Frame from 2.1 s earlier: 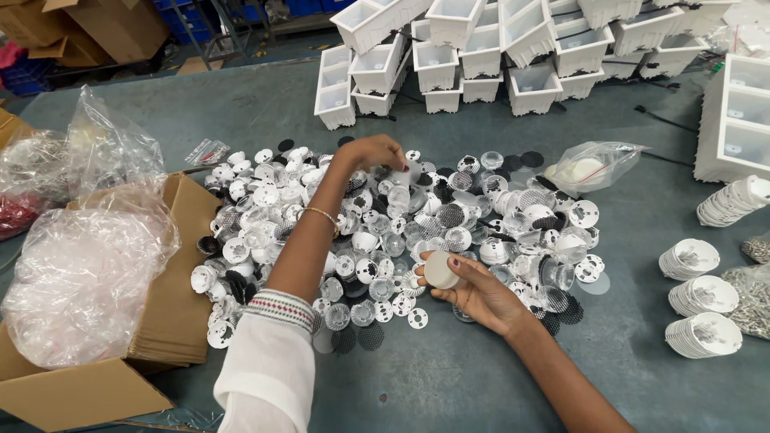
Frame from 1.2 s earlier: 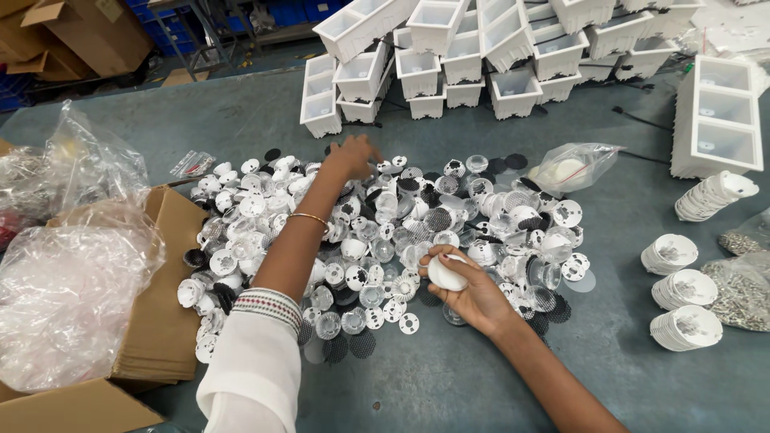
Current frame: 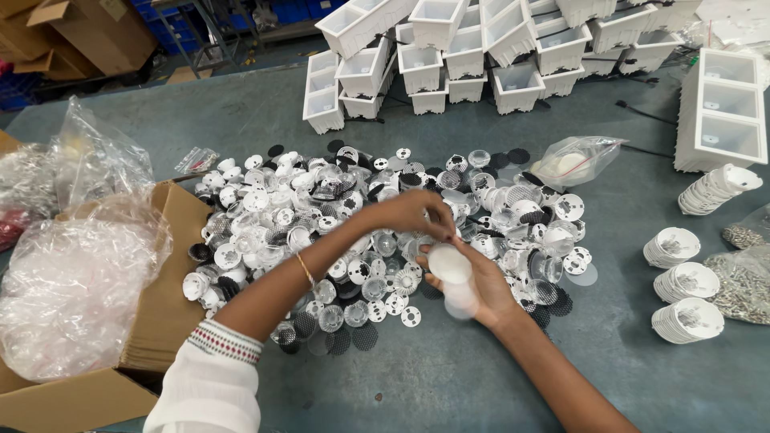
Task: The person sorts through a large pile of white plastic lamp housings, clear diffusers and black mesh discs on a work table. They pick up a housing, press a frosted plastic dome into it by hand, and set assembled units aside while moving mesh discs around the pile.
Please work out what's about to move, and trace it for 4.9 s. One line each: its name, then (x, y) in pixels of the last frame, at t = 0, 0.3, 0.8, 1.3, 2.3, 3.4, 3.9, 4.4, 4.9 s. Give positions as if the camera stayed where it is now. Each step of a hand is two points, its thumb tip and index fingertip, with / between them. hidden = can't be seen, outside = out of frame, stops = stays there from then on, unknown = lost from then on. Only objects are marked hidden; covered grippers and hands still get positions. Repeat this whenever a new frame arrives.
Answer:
stack of frosted discs: (449, 265) (455, 270) (462, 263) (473, 266) (502, 284) (491, 298) (486, 311) (479, 304) (477, 299)
left hand: (441, 237)/(448, 231) (375, 163)/(376, 160) unknown
right hand: (462, 239)/(438, 237) (453, 252)/(445, 250) (462, 243)/(457, 241) (471, 246)/(464, 246) (505, 262)/(483, 263) (492, 277)/(486, 264) (489, 271)/(471, 276) (483, 273)/(467, 276) (480, 269)/(467, 277)

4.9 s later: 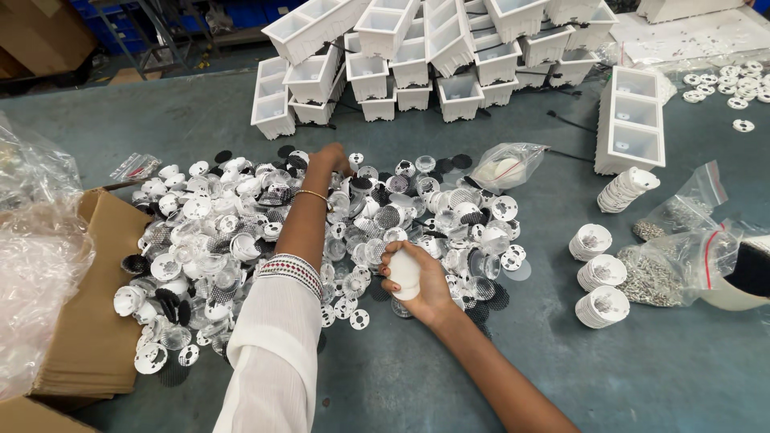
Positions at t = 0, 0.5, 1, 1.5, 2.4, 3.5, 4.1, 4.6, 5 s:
stack of frosted discs: (404, 273) (403, 283) (402, 289) (406, 293) (400, 292) (389, 306) (393, 309) stops
frosted translucent disc: hidden hidden hidden hidden hidden hidden hidden (363, 237) (382, 268)
left hand: (360, 183)/(343, 162) (353, 169)/(337, 157) (404, 198)/(412, 194) (414, 206)/(418, 200) (395, 269)/(392, 260) (304, 210)/(304, 201) (308, 186)/(307, 184) (360, 225)/(367, 221) (381, 254)/(386, 249)
right hand: (407, 243)/(393, 252) (406, 253)/(393, 262) (404, 258)/(391, 269) (408, 261)/(395, 271) (406, 257)/(381, 253) (389, 282)/(374, 273) (393, 285)/(379, 280) (397, 273)/(380, 275) (388, 272)/(384, 272)

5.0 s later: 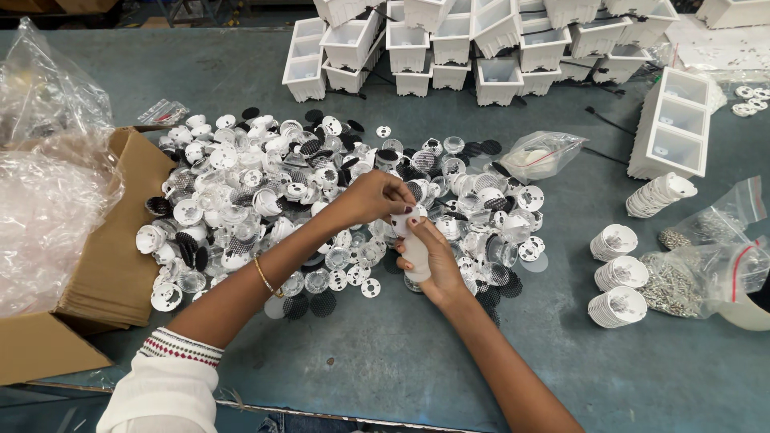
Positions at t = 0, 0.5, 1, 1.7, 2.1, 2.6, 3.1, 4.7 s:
stack of frosted discs: (416, 257) (413, 257) (415, 260) (418, 264) (420, 260) (369, 289) (367, 252) hidden
left hand: (406, 207)/(411, 203) (392, 225)/(390, 230) (376, 228)/(380, 232) (421, 264)/(413, 225) (382, 248)/(396, 238) (349, 260)/(372, 257) (365, 218)/(378, 227) (300, 230)/(336, 245)
right hand: (413, 222)/(408, 222) (409, 225)/(405, 226) (410, 224)/(407, 227) (424, 234)/(408, 231) (428, 237)/(419, 233) (377, 259)/(352, 274) (354, 280)/(354, 242) unknown

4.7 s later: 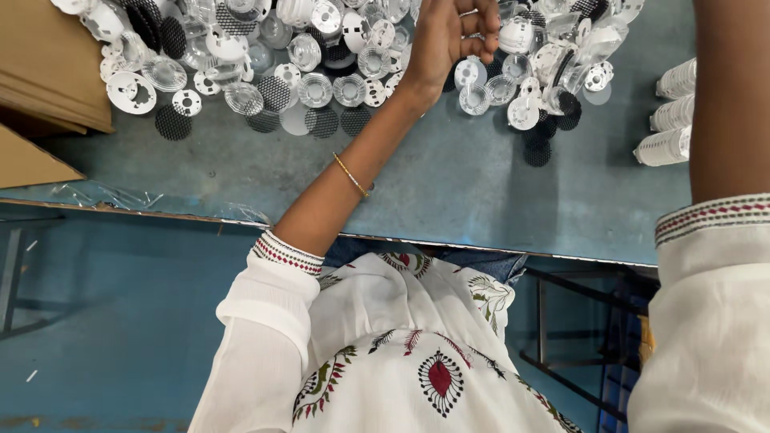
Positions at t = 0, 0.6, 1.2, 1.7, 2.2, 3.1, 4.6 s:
left hand: outside/(484, 14) outside outside outside outside outside/(464, 15) (454, 35)/(444, 45)

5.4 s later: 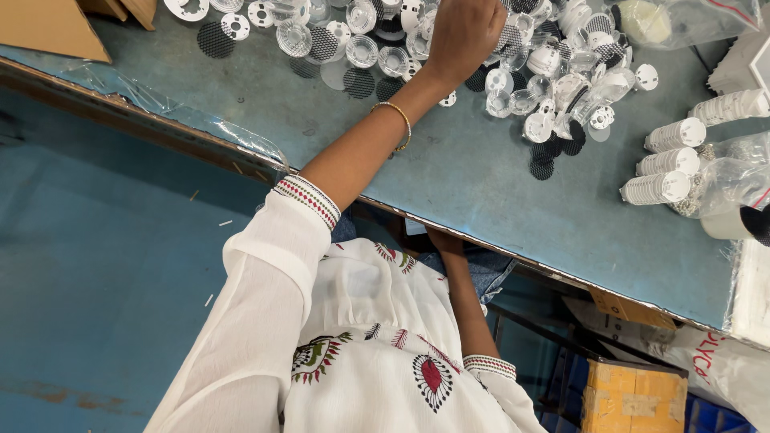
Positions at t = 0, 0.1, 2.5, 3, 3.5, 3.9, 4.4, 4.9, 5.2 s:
right hand: (416, 205)/(426, 185) (409, 209)/(422, 189) (410, 203)/(417, 186) (417, 196)/(427, 180) (406, 205)/(418, 193) (458, 228)/(463, 213) (593, 95)/(620, 87) (591, 97)/(609, 93) (588, 106)/(610, 94)

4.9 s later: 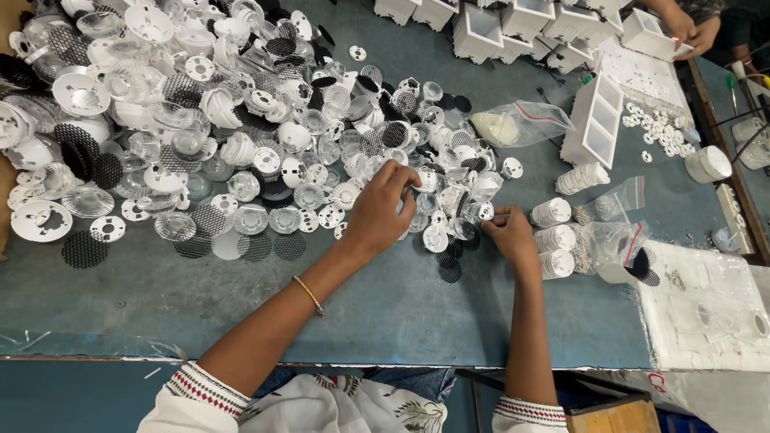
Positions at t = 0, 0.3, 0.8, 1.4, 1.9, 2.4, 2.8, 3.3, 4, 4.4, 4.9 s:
left hand: (410, 194)/(414, 183) (418, 211)/(426, 195) (466, 216)/(485, 210) (490, 222)/(490, 215) (488, 195)/(491, 184) (483, 182)/(466, 173) (465, 178)/(471, 157) (471, 173)/(466, 169) (465, 145)/(458, 146) (452, 133)/(447, 140) (435, 175)/(430, 171)
right hand: (482, 223)/(495, 215) (481, 232)/(496, 219) (489, 233)/(506, 221) (493, 243)/(514, 229) (492, 246)/(505, 239) (492, 247)/(512, 231) (491, 246)/(508, 232) (491, 246)/(505, 236) (493, 252)/(504, 239) (495, 250)/(511, 233) (496, 248)/(508, 232)

